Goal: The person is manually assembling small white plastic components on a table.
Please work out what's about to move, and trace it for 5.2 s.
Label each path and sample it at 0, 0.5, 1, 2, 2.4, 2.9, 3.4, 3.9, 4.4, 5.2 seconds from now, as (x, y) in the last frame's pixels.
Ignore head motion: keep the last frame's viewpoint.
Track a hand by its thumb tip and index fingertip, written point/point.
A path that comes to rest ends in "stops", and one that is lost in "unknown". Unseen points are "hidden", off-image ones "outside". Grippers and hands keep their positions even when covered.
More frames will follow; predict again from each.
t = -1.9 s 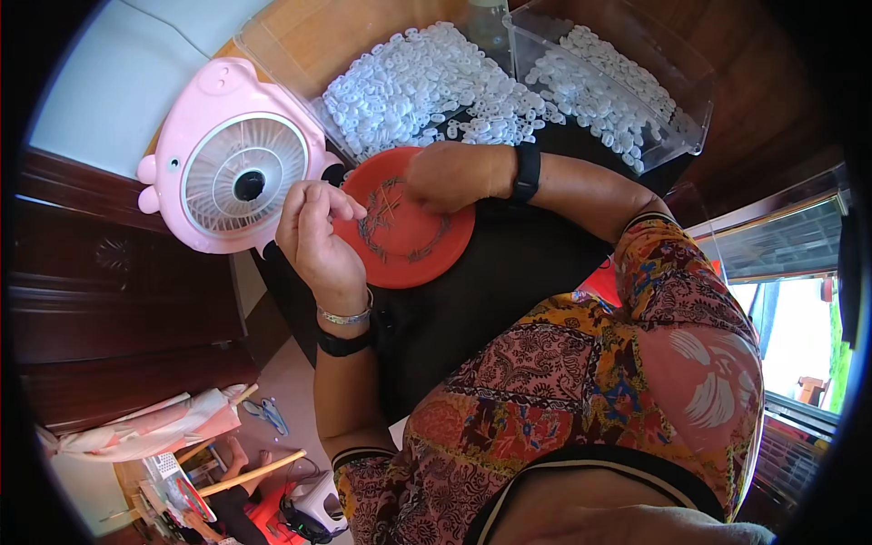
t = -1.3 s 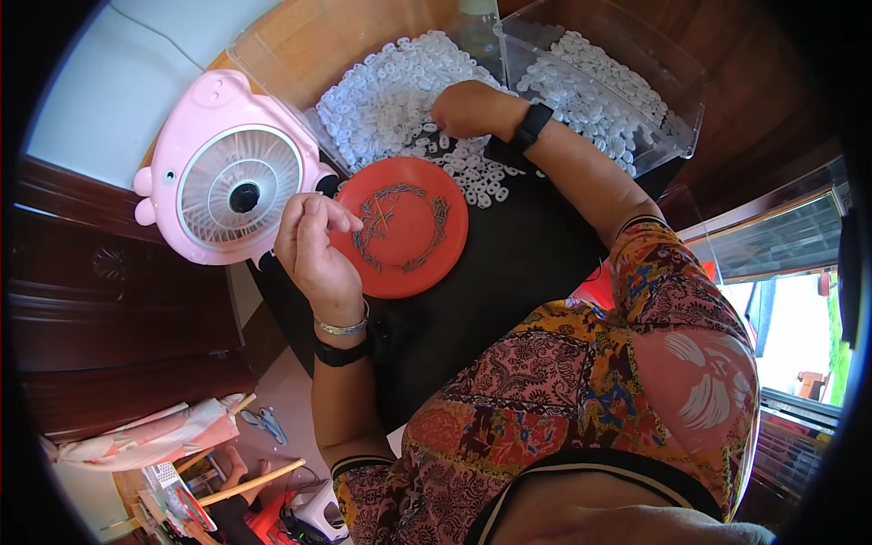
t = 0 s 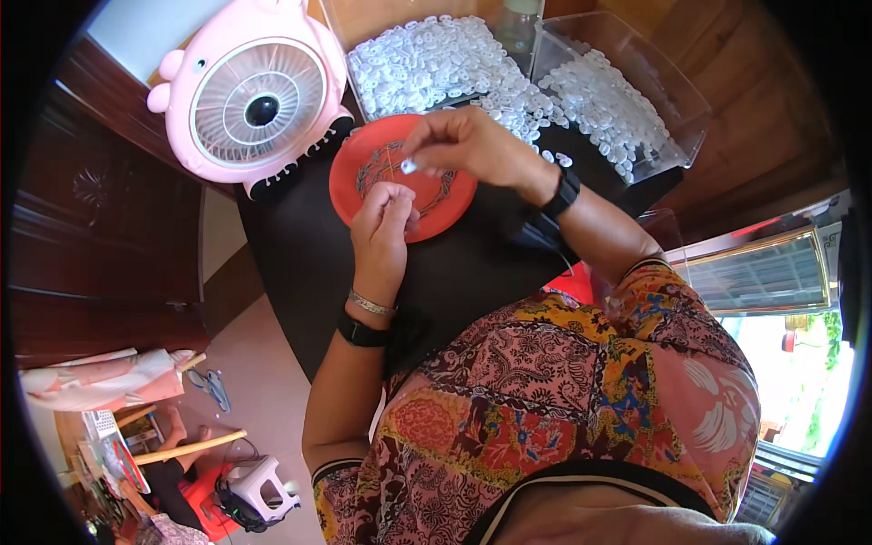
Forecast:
red plastic plate: (402, 177) (402, 177) (402, 177) (408, 190) (402, 209) (433, 208) stops
small white plastic base piece: (409, 166) (391, 193) (365, 196) (445, 234) (456, 249) (404, 201) (392, 195) (391, 196) (396, 200) (429, 215)
left hand: (403, 192)/(410, 202) (393, 196)/(401, 212) (364, 201)/(371, 211) (441, 235)/(429, 242) (451, 249)/(439, 254) (404, 205)/(405, 215) (389, 198)/(386, 211) (388, 201)/(391, 212) (396, 206)/(397, 215) (425, 221)/(427, 220)
right hand: (417, 158)/(409, 153) (405, 196)/(399, 192) (435, 192)/(426, 185) (429, 195)/(429, 186) (420, 203)/(416, 193) (451, 198)/(449, 192) (452, 249)/(446, 241) (435, 204)/(426, 197) (423, 191)/(412, 191) (417, 198)/(422, 203)

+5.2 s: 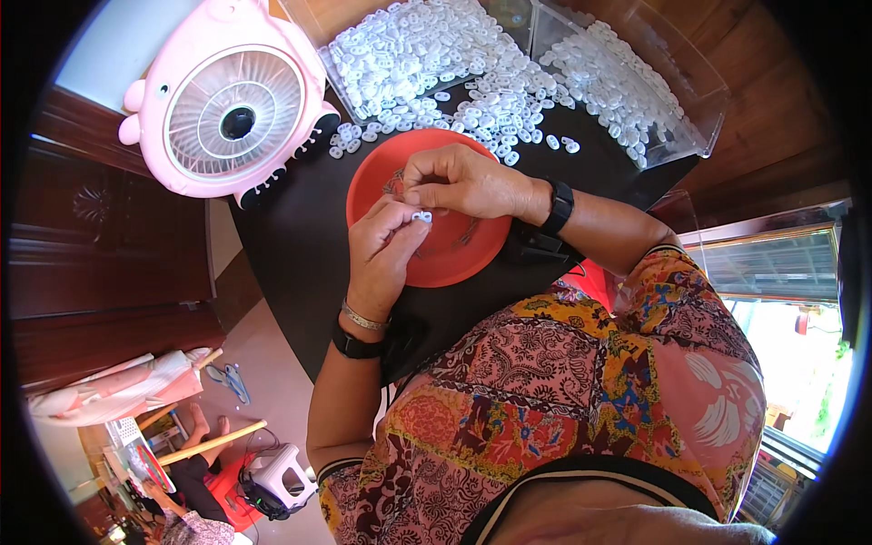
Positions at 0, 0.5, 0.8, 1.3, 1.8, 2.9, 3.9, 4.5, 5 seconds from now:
small white plastic base piece: (422, 217) (388, 206) (400, 211) (401, 206) (403, 207) (388, 208) (400, 211) (377, 206) (387, 207)
thin metal pin: (405, 199) (406, 194) (402, 203) (403, 198) (403, 198) (389, 200) (403, 202) (377, 198) (389, 198)
small white plastic cap piece: hidden hidden hidden hidden hidden hidden (438, 179) (394, 207) (394, 185)
left hand: (419, 223)/(422, 223) (385, 213)/(396, 220) (400, 214)/(407, 225) (399, 209)/(405, 223) (403, 210)/(407, 224) (386, 209)/(395, 219) (389, 212)/(406, 218) (365, 209)/(385, 215) (382, 209)/(393, 219)
right hand: (409, 200)/(415, 204) (411, 188)/(409, 199) (409, 200)/(408, 206) (410, 194)/(413, 196) (409, 198)/(413, 198) (481, 103)/(479, 96) (446, 186)/(441, 177) (405, 217)/(398, 205) (402, 181)/(392, 177)

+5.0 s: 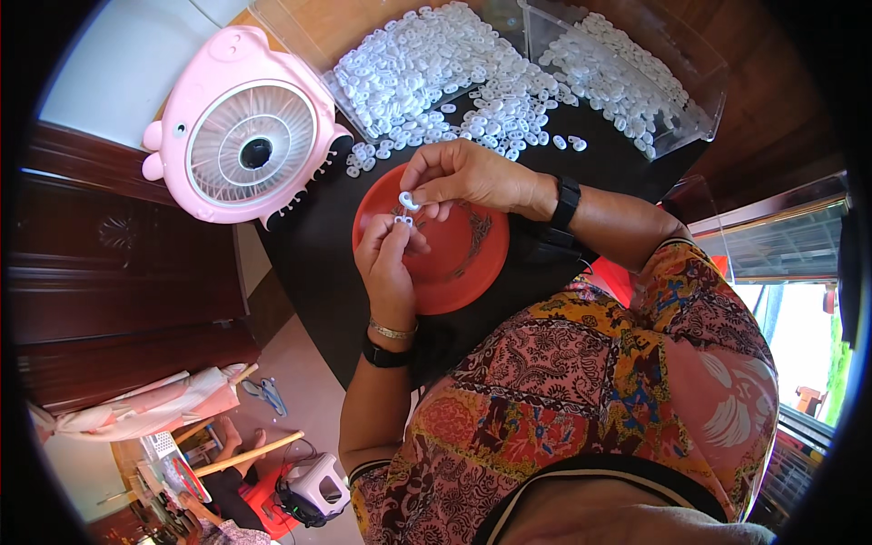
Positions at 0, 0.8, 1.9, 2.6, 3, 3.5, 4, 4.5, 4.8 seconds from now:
small white plastic cap piece: (407, 200) (407, 218) (411, 205) (410, 214) (410, 215) (408, 217) (413, 224) stops
right hand: (415, 196)/(405, 192) (420, 223)/(409, 219) (414, 205)/(408, 201) (418, 216)/(411, 211) (417, 217)/(408, 214) (417, 220)/(408, 215) (422, 241)/(406, 223) (424, 241)/(412, 225) (426, 243)/(417, 229)

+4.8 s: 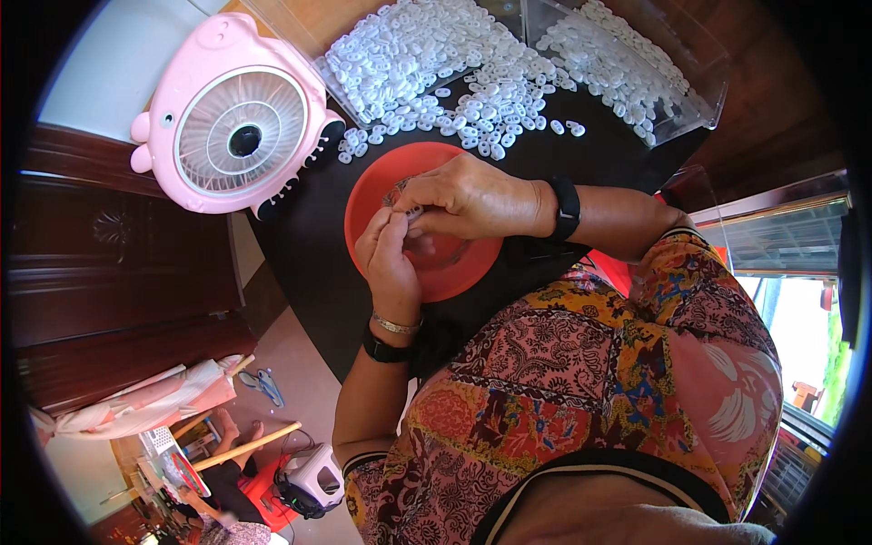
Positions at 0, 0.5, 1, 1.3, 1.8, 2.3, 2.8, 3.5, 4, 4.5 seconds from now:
small white plastic base piece: (411, 214) (408, 213) (436, 111) outside hidden hidden hidden hidden hidden hidden
small white plastic cap piece: (413, 211) (409, 210) (436, 110) outside hidden hidden hidden hidden hidden hidden
left hand: (392, 212)/(419, 215) (391, 212)/(410, 224) (387, 214)/(404, 226) (391, 210)/(410, 221) (394, 211)/(412, 219) (394, 209)/(415, 221) (391, 209)/(408, 217) (380, 203)/(396, 208) (369, 203)/(383, 208) (380, 205)/(395, 209)
right hand: (420, 229)/(409, 215) (416, 232)/(399, 210) (442, 134)/(435, 101) outside (499, 122)/(495, 120) (500, 123)/(497, 121) (478, 130)/(475, 123) (394, 207)/(395, 203) (435, 193)/(432, 188) (425, 194)/(420, 192)

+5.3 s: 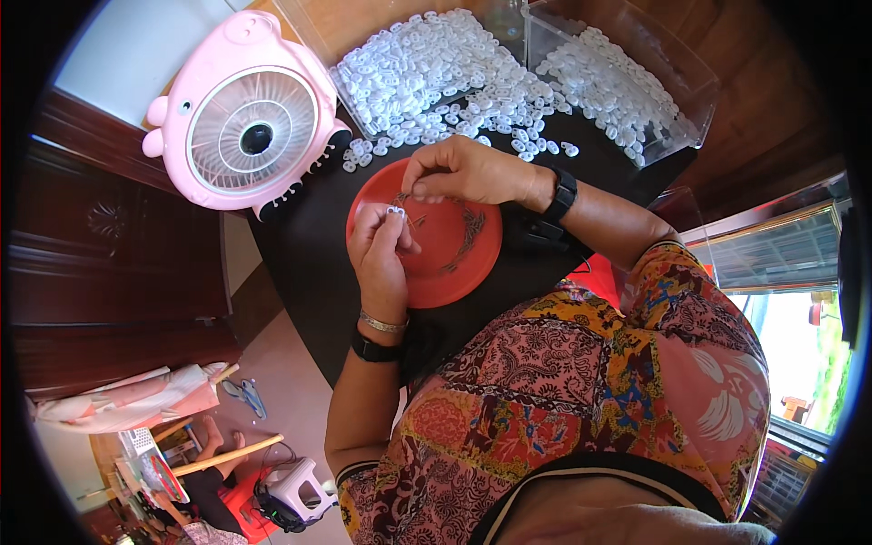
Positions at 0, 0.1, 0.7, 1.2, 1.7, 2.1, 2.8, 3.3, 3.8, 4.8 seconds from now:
small white plastic base piece: (395, 211) (400, 211) (403, 217) stops
left hand: (394, 212)/(402, 220) (398, 213)/(405, 223) (401, 216)/(412, 226) (405, 217)/(411, 230) (412, 220)/(419, 229) (404, 219)/(409, 234) stops
right hand: (418, 192)/(410, 193) (413, 192)/(407, 196) (403, 208)/(406, 211) (406, 207)/(409, 211) (412, 216)/(424, 215) (410, 207)/(413, 209) (411, 214)/(417, 210) (436, 128)/(439, 124) (454, 123)/(450, 117) (456, 156)/(452, 151)

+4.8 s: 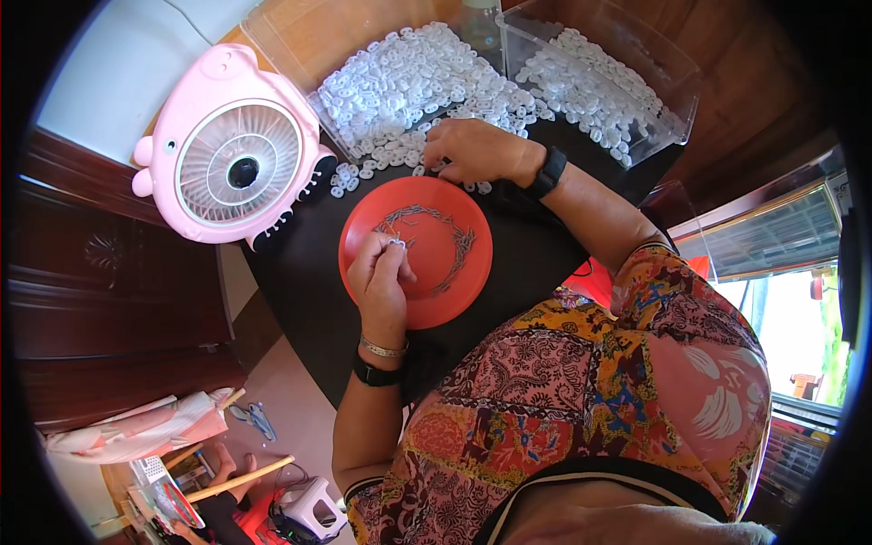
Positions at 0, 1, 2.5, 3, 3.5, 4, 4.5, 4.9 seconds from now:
small white plastic base piece: (398, 244) (394, 240) (380, 240) stops
thin metal pin: (398, 237) (394, 233) (379, 232) stops
left hand: (395, 244)/(402, 257) (392, 241)/(400, 252) (376, 241)/(388, 247) stops
right hand: (441, 173)/(437, 168) (426, 115)/(421, 114) (398, 218)/(397, 210) (399, 233)/(389, 227) (399, 229)/(383, 223) (421, 141)/(412, 129) (455, 132)/(453, 131) (449, 153)/(451, 150)

